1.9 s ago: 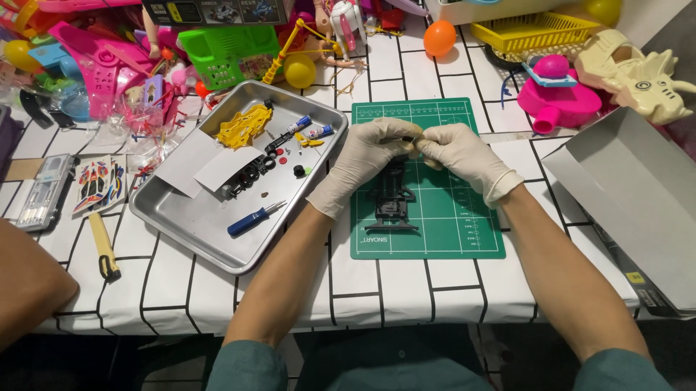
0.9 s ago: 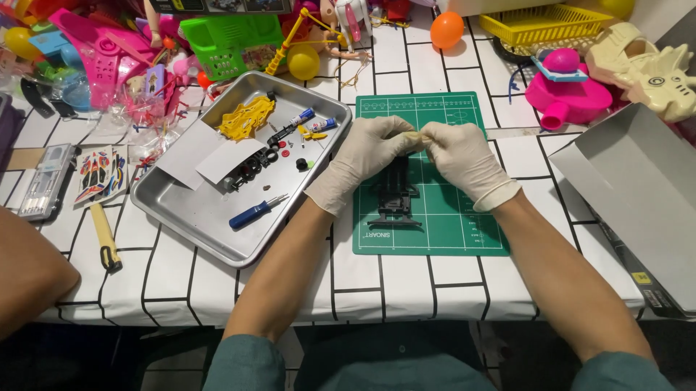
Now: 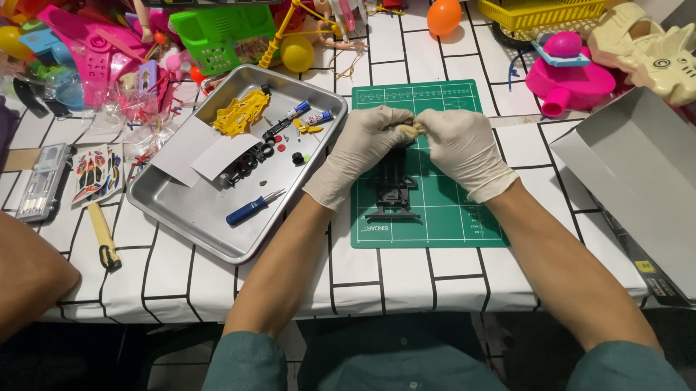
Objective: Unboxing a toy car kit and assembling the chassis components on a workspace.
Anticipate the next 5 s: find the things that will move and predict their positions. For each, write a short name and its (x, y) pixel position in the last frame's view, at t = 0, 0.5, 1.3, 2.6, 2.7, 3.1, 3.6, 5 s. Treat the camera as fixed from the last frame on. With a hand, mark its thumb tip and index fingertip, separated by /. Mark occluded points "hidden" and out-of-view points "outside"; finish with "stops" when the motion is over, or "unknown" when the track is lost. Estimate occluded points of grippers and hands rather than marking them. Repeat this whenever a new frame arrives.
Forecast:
black rubber tire: (266, 151) (266, 151) (266, 151) (401, 102) (401, 103) (406, 119) stops
left hand: (418, 133)/(417, 119) (411, 125)/(414, 128) (391, 133)/(388, 97) (402, 104)/(409, 82) (399, 108)/(409, 89) (404, 118)/(409, 104) (403, 115)/(410, 102) (416, 122)/(412, 101)
right hand: (421, 122)/(422, 129) (418, 128)/(421, 133) (415, 118)/(411, 123) (418, 118)/(414, 118) (419, 115)/(416, 115) (414, 118)/(411, 120) stops

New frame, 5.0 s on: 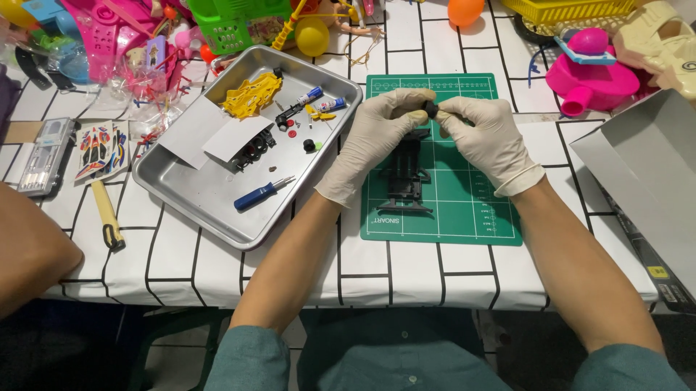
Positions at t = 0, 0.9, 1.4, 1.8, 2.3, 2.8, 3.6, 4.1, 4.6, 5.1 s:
black wheel hub on a thin metal axle: (431, 110) (430, 116) (431, 118) (430, 116) (430, 121) (428, 122) (429, 121) (427, 122) (426, 125) (430, 118)
black rubber tire: (430, 109) (429, 116) (430, 117) (429, 116) (429, 120) (428, 122) (428, 122) (426, 122) (426, 126) (429, 118)
left hand: (437, 113)/(433, 91) (437, 121)/(435, 100) (432, 120)/(431, 105) (430, 120)/(436, 99) (429, 119)/(429, 106) (430, 127)/(432, 105) (433, 126)/(432, 106) (432, 130)/(432, 108) (427, 124)/(430, 116) (432, 119)/(432, 102)
right hand: (437, 114)/(431, 114) (437, 120)/(432, 122) (434, 122)/(428, 127) (438, 120)/(430, 121) (435, 122)/(429, 127) (437, 120)/(431, 122) (435, 123)/(428, 126) (433, 122)/(427, 123) (430, 126)/(423, 127) (433, 119)/(429, 124)

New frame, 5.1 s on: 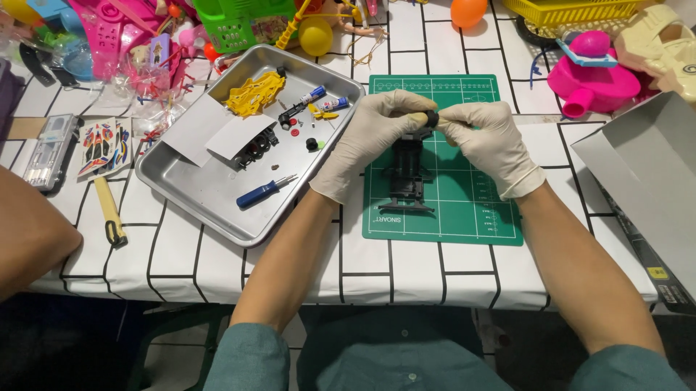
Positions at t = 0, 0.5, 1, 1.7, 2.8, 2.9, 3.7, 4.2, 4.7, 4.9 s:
black wheel hub on a thin metal axle: (432, 118) (424, 135) (430, 113) (435, 105) (434, 112) (434, 113) (436, 105) stops
black rubber tire: (432, 118) (424, 135) (430, 113) (435, 105) (434, 112) (434, 113) (436, 105) stops
left hand: (434, 119)/(434, 102) (424, 137)/(426, 121) (435, 115)/(433, 95) (436, 105)/(434, 89) (437, 113)/(432, 90) (435, 113)/(430, 91) (442, 112)/(438, 83) (438, 110)/(436, 86) (438, 113)/(437, 91) (435, 108)/(436, 91)
right hand: (435, 119)/(431, 124) (425, 133)/(423, 139) (435, 111)/(440, 98) (427, 112)/(434, 98) (425, 119)/(434, 106) (426, 121)/(435, 107) (428, 109)/(439, 96) (428, 109)/(438, 94) (428, 109)/(439, 94) (426, 106)/(434, 90)

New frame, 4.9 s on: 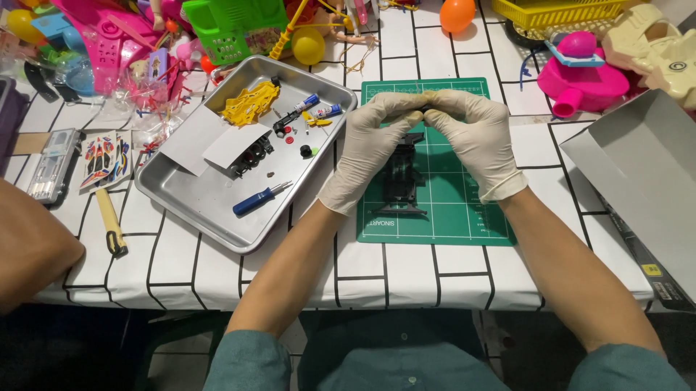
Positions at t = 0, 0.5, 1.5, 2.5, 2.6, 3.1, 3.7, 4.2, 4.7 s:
left hand: (423, 113)/(423, 97) (432, 120)/(426, 93) (429, 117)/(415, 73) (430, 121)/(417, 79) (427, 118)/(415, 78) (430, 119)/(421, 82) (423, 112)/(417, 82) (419, 111)/(421, 93) (424, 113)/(416, 83)
right hand: (413, 111)/(420, 95) (419, 114)/(429, 97) (416, 111)/(424, 94) (425, 113)/(428, 96) (418, 113)/(423, 95) (420, 121)/(426, 98) (414, 126)/(420, 102) (417, 125)/(424, 105) (416, 115)/(427, 94)

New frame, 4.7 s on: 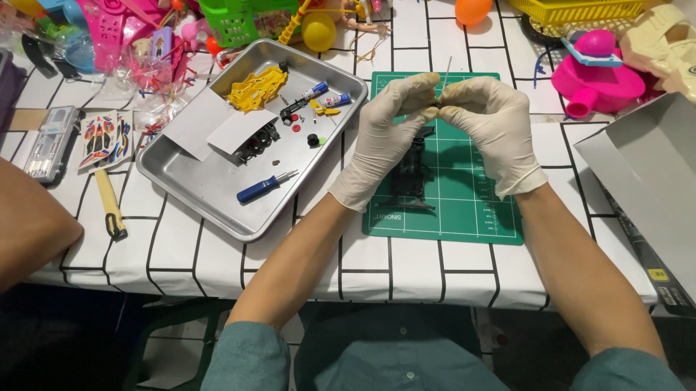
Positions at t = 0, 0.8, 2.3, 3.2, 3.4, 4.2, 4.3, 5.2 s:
black wheel hub on a thin metal axle: (438, 108) (450, 115) (468, 124) (471, 124) (471, 124) hidden hidden hidden
black rubber tire: (442, 112) (450, 115) (468, 124) (471, 124) (471, 124) hidden hidden hidden
small black wheel hub: (313, 140) (313, 140) (313, 140) (313, 140) (313, 140) (313, 140) (313, 140) (417, 101)
thin metal axle rod: hidden hidden hidden hidden hidden (406, 122) (418, 127) (436, 110)
left hand: (439, 106)/(434, 74) (438, 107)/(439, 87) (311, 90)/(325, 94) (323, 95)/(328, 94) (296, 67)/(312, 79) (400, 109)/(384, 111) (341, 113)/(330, 121) (430, 118)/(424, 78)
right hand: (431, 108)/(443, 86) (448, 107)/(446, 101) (470, 124)/(464, 110) (482, 111)/(481, 80) (482, 95)/(490, 63) (425, 133)/(417, 122) (431, 128)/(423, 123) (447, 103)/(440, 102)

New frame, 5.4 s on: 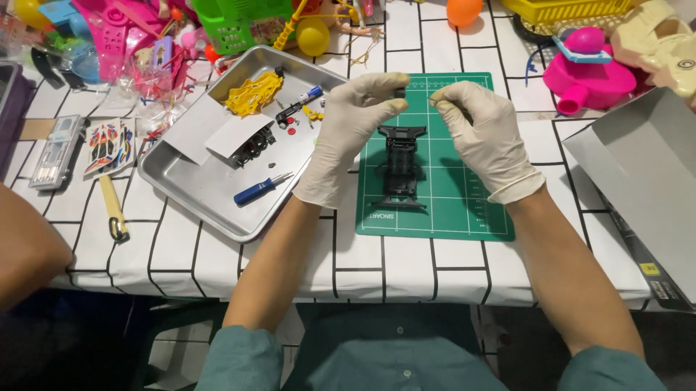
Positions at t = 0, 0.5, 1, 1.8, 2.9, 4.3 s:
small black wheel hub: (399, 92) (402, 113) (405, 116) (406, 117) stops
thin metal axle rod: (428, 100) (413, 114) (412, 118) stops
left hand: (412, 103)/(404, 74) (407, 112)/(409, 92) (411, 115)/(413, 96) (410, 117)/(413, 101) (413, 120)/(415, 101) (402, 121)/(408, 110)
right hand: (439, 96)/(436, 97) (419, 112)/(417, 115) (418, 116)/(413, 119) (421, 116)/(417, 119) (421, 119)/(416, 119) (419, 127)/(412, 132)

